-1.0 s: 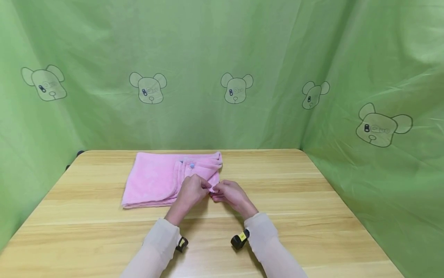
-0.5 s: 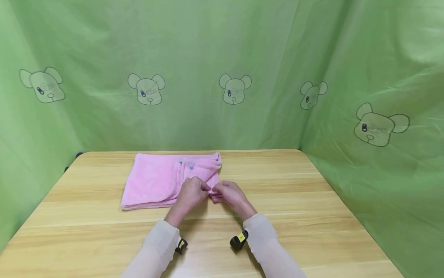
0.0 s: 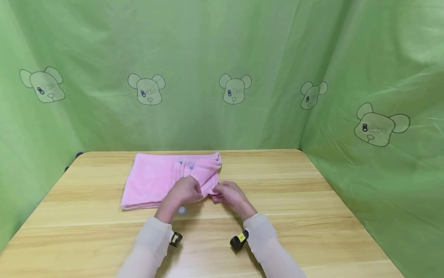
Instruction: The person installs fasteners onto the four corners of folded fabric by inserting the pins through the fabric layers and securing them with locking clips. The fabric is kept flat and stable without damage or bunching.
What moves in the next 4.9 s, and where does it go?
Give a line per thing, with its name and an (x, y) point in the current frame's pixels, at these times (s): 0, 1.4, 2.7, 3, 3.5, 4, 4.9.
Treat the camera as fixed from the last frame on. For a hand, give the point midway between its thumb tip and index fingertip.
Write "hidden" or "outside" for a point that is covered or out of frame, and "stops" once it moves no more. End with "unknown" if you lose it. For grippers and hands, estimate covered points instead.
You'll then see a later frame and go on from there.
small blue fastener cap: (182, 210) (185, 208) (208, 183) (208, 182) stops
left hand: (211, 196) (199, 202) (219, 181) stops

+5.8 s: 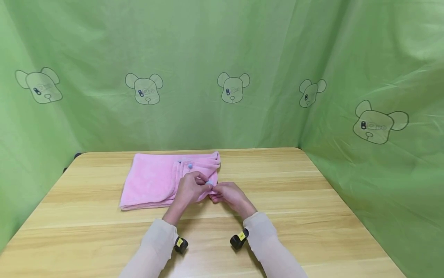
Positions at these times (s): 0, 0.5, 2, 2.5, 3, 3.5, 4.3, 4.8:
left hand: (221, 183) (221, 185) (196, 168) (194, 172) (203, 176) (209, 177) (213, 175) (220, 177)
right hand: (221, 188) (219, 185) (226, 183) (225, 185) (225, 185) (223, 187) (227, 180) (228, 183)

